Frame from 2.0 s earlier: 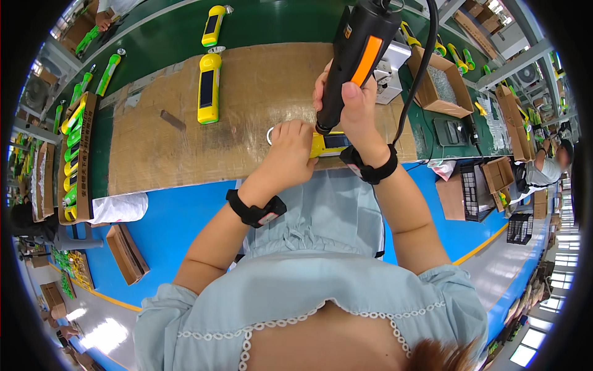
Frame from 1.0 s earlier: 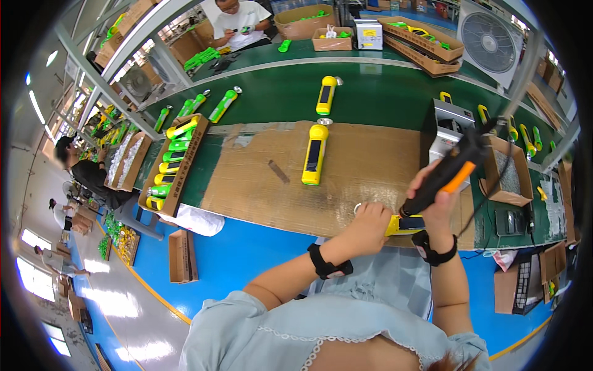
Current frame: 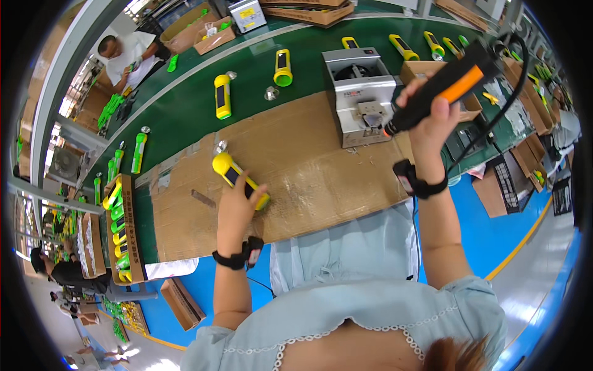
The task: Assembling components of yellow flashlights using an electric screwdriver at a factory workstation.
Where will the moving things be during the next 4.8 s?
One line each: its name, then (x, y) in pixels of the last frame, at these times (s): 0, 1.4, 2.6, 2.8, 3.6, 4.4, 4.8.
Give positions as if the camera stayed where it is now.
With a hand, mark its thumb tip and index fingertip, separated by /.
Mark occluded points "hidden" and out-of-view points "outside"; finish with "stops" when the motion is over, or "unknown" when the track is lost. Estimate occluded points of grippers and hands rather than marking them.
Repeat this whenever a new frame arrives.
black and orange electric screwdriver: (443, 88) (379, 135) (392, 108) (380, 115) (378, 117) (392, 103) (359, 157)
yellow and green flashlight: (240, 181) (304, 192) (305, 193) (305, 194) (305, 192) (304, 194) (314, 198)
left hand: (268, 194)/(246, 173) (345, 192)/(333, 172) (346, 192)/(332, 171) (346, 192)/(333, 171) (346, 188)/(333, 170) (303, 202)/(293, 182) (328, 201)/(319, 180)
right hand: (439, 101)/(426, 74) (369, 171)/(357, 136) (394, 120)/(371, 97) (378, 134)/(360, 107) (377, 135)/(360, 106) (403, 104)/(373, 90) (360, 193)/(336, 136)

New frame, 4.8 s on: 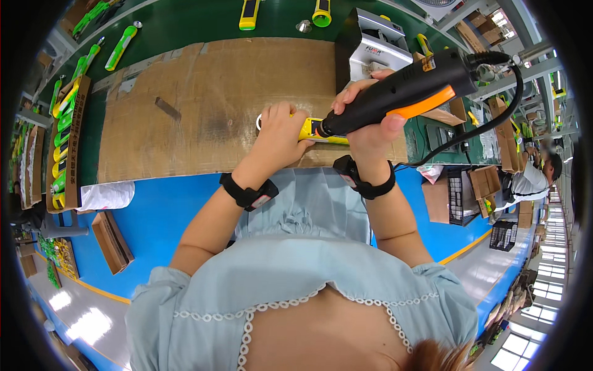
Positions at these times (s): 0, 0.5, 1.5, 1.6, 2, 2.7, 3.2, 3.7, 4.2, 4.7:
black and orange electric screwdriver: (398, 95) (375, 84) (450, 58) (436, 49) (423, 70) (370, 55) (358, 57) (471, 113) (447, 106) (457, 87)
yellow and green flashlight: (310, 129) (306, 129) (328, 130) (329, 129) (327, 128) (315, 126) (315, 125) (295, 101) (311, 6) (311, 6)
yellow and green flashlight: (249, 12) (249, 12) (249, 12) (249, 12) (249, 12) (249, 12) (249, 12) (249, 12) (270, 2) (305, 79)
left hand: (310, 142)/(309, 118) (309, 143)/(309, 114) (297, 146)/(305, 118) (296, 146)/(304, 118) (291, 144)/(303, 107) (282, 143)/(302, 102) (283, 140)/(299, 114) (267, 139)/(261, 114) (276, 22)/(273, 15) (276, 149)/(277, 107)
right hand: (400, 123)/(371, 71) (361, 113)/(345, 76) (445, 52)/(441, 49) (434, 44)/(429, 45) (431, 70)/(406, 53) (362, 72)/(337, 52) (347, 74)/(333, 57) (471, 137)/(445, 91) (430, 119)/(428, 87) (462, 108)/(436, 73)

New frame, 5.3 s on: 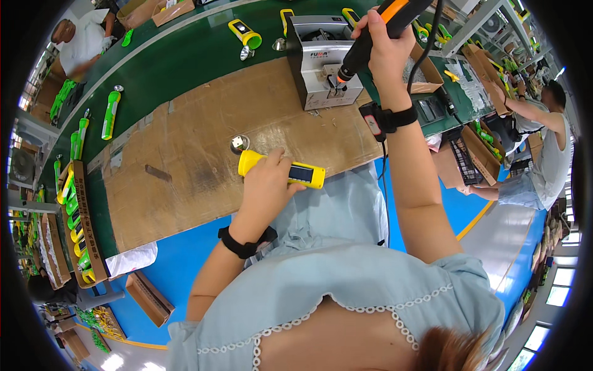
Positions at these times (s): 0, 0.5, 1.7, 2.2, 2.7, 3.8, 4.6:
black and orange electric screwdriver: (380, 30) (393, 91) (375, 106) (393, 43) (386, 51) (379, 76) (362, 82)
yellow and green flashlight: (282, 171) (284, 154) (275, 155) (280, 152) (279, 153) (284, 153) (278, 153)
left hand: (296, 188)/(290, 161) (311, 155)/(299, 137) (314, 157)/(300, 136) (316, 160)/(301, 139) stops
right hand: (369, 12)/(373, 15) (390, 84)/(379, 71) (365, 106)/(365, 89) (386, 24)/(390, 22) (381, 26)/(378, 31) (372, 58)/(366, 57) (348, 76)/(347, 71)

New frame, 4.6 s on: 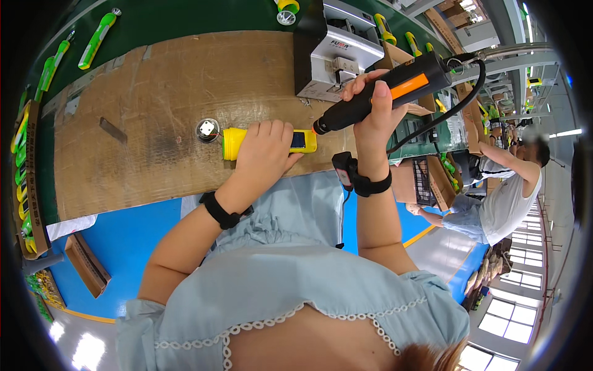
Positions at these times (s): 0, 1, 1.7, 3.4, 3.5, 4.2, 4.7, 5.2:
black and orange electric screwdriver: (385, 93) (419, 53) (385, 136) (419, 52) (419, 50) (389, 93) (360, 77) (355, 74)
yellow and green flashlight: (270, 142) (267, 140) (292, 141) (295, 145) (295, 143) (293, 146) (286, 143) (284, 140)
left hand: (295, 155)/(287, 128) (256, 155)/(252, 127) (284, 155)/(280, 131) (264, 156)/(276, 126) (260, 155)/(276, 122) (258, 159)/(278, 123) (259, 155)/(277, 120) (260, 151)/(275, 120)
right hand: (374, 81)/(371, 74) (424, 32)/(421, 36) (409, 151)/(382, 99) (418, 33)/(416, 32) (415, 29)/(413, 33) (395, 98)/(367, 67) (331, 74)/(328, 62) (328, 71)/(328, 61)

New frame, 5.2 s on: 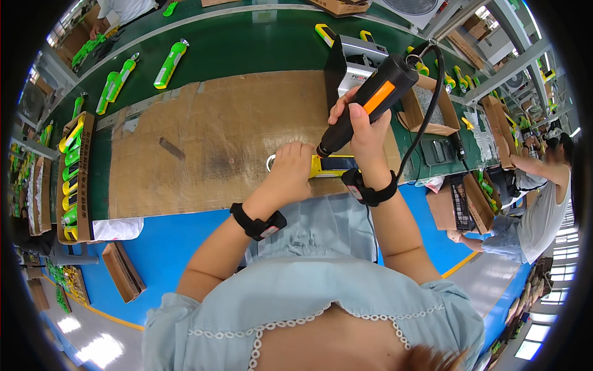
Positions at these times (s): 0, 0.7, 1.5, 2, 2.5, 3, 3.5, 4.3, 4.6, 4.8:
black and orange electric screwdriver: (369, 104) (427, 141) (402, 145) (386, 143) (380, 149) (426, 132) (422, 71) (417, 147) (415, 151) (408, 148)
yellow and green flashlight: (322, 166) (271, 164) (304, 48) stops
yellow and green flashlight: (170, 65) (170, 65) (170, 65) (140, 70) (143, 77) (265, 126) (277, 118) (303, 164) stops
yellow and green flashlight: (122, 80) (122, 80) (122, 80) (128, 71) (126, 87) (244, 119) (235, 128) (224, 129) stops
left hand: (301, 175)/(314, 149) (256, 189)/(250, 163) (183, 64)/(170, 60) (147, 81)/(136, 88) (123, 93)/(149, 82) (254, 148)/(238, 136) (264, 135)/(270, 112) (311, 158)/(307, 154) stops
right hand: (347, 104)/(348, 96) (406, 162)/(405, 127) (402, 137)/(408, 129) (387, 134)/(393, 127) (380, 147)/(387, 132) (415, 127)/(416, 114) (405, 56)/(414, 61) (414, 150)/(404, 124) (411, 151)/(410, 124) (403, 146)/(406, 124)

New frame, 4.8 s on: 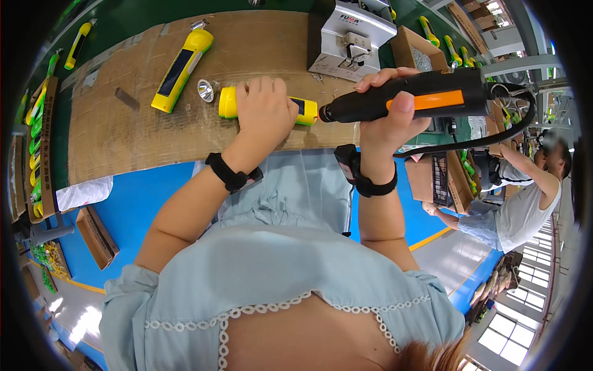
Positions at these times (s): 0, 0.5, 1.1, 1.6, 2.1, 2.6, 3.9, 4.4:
black and orange electric screwdriver: (406, 98) (411, 89) (407, 79) (388, 92) (395, 83) (427, 23) (417, 65) (406, 62)
left hand: (285, 99)/(278, 93) (302, 115)/(296, 95) (300, 110)/(292, 92) (302, 131)/(300, 100) (303, 129)/(298, 101) (313, 129)/(314, 109) stops
right hand: (402, 93)/(405, 69) (429, 98)/(414, 57) (420, 87)/(410, 52) (370, 99)/(372, 68) (413, 95)/(393, 61) (416, 1)/(423, 7) (415, 46)/(405, 43) (398, 40)/(393, 44)

